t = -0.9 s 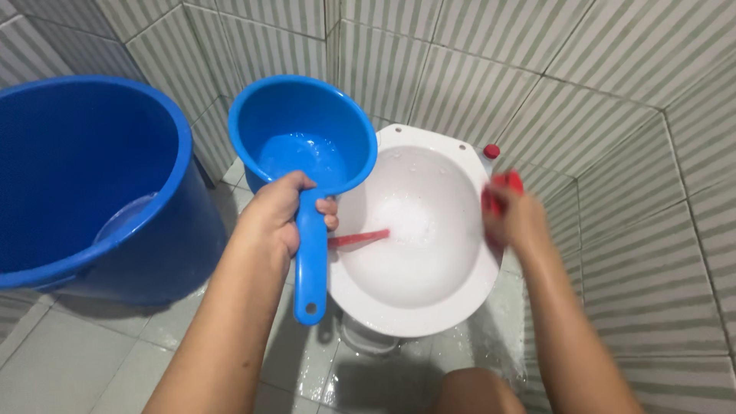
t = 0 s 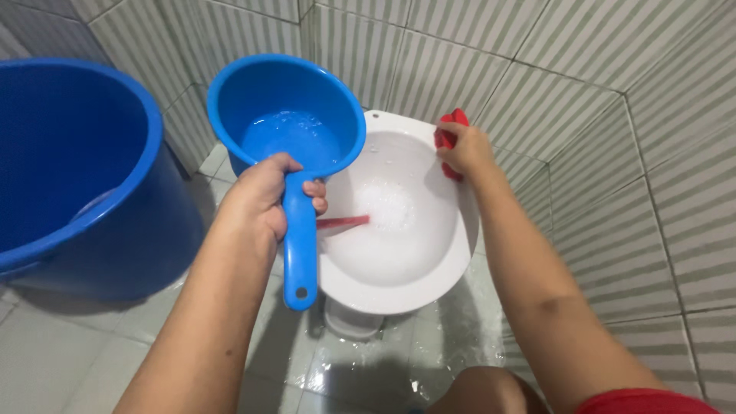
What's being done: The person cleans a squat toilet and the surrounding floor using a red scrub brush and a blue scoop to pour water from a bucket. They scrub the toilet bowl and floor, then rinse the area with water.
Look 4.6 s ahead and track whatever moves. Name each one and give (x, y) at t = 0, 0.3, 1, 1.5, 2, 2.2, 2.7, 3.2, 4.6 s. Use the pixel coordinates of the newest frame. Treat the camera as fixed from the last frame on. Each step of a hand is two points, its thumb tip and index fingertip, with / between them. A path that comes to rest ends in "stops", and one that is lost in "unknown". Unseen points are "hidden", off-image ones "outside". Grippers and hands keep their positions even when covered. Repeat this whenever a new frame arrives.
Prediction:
blue water scoop: (289, 132) (271, 127) (202, 160) (202, 197) (194, 205) (188, 204) (219, 211) (273, 168) (238, 171)
red hand scrub brush: (451, 140) (476, 221) (490, 194) (438, 243) (319, 251) (308, 204) (421, 220) (348, 237) (345, 221)
long-handled red toilet brush: (332, 223) (332, 223) (332, 223) (332, 223) (332, 223) (341, 194) (488, 249) (475, 242) (475, 242)
left hand: (302, 167)/(304, 161) (286, 164)/(293, 155) (228, 201)/(245, 193) (228, 236)/(246, 229) (224, 245)/(242, 236) (222, 246)/(239, 237) (244, 250)/(255, 244) (300, 237)/(213, 218) (276, 235)/(178, 210)
right hand: (443, 158)/(443, 131) (467, 230)/(466, 201) (475, 215)/(478, 186) (445, 269)/(422, 238) (336, 278)/(311, 246) (310, 217)/(316, 181) (413, 222)/(442, 185) (347, 238)/(349, 210) (340, 244)/(338, 216)

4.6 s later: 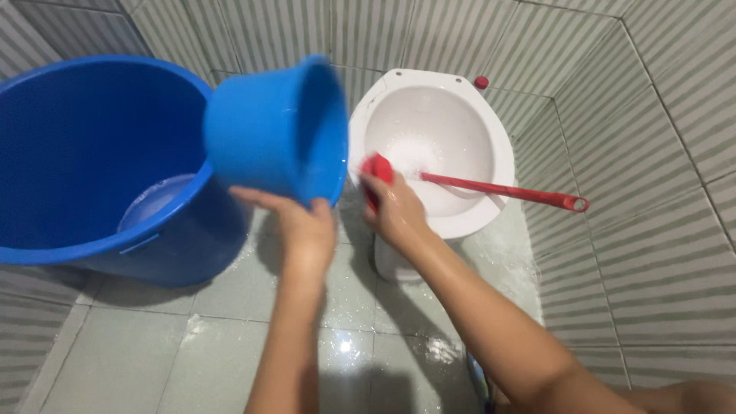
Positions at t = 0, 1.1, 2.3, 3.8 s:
blue water scoop: (279, 136) (222, 132) (228, 393) outside
red hand scrub brush: (376, 178) (340, 154) (364, 351) (364, 351)
large blue bucket: (115, 170) (115, 170) (115, 170) (76, 330)
left hand: (317, 200)/(223, 187) (265, 201)/(166, 173) outside (115, 402)/(112, 390)
right hand: (371, 205)/(364, 178) (340, 182)/(329, 156) (177, 192)/(189, 201) (104, 244)/(93, 229)

